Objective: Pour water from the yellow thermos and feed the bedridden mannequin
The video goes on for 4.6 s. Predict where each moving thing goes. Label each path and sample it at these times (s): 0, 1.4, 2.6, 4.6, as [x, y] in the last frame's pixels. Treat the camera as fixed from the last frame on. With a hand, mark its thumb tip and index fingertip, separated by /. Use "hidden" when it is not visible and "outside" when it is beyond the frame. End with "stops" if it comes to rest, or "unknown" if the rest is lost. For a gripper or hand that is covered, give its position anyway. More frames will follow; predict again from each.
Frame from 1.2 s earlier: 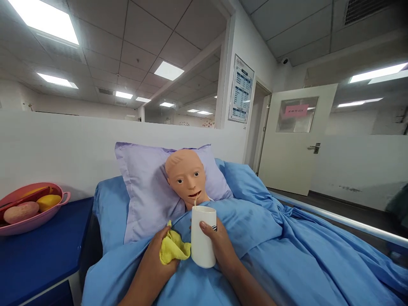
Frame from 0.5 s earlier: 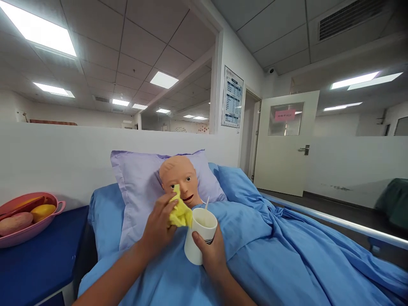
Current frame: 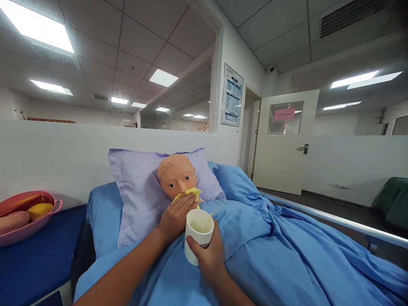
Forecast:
white cup with straw: [198, 236] [203, 234] [202, 234] [74, 231]
yellow cloth: [189, 196] [191, 189] [183, 204] outside
left hand: [193, 212]/[199, 202] [199, 203]/[204, 197] [193, 221]/[199, 213] outside/[6, 259]
right hand: [187, 233]/[198, 220] [196, 225]/[205, 216] [194, 227]/[203, 216] [59, 231]/[87, 219]

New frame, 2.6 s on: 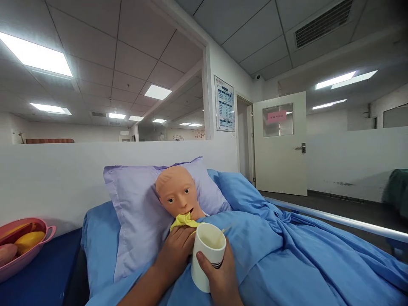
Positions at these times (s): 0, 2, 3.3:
white cup with straw: [208, 257] [65, 265] [28, 276]
yellow cloth: [184, 222] outside outside
left hand: [197, 241]/[202, 231] outside outside
right hand: [198, 249]/[207, 234] [47, 267]/[79, 249] [8, 279]/[46, 252]

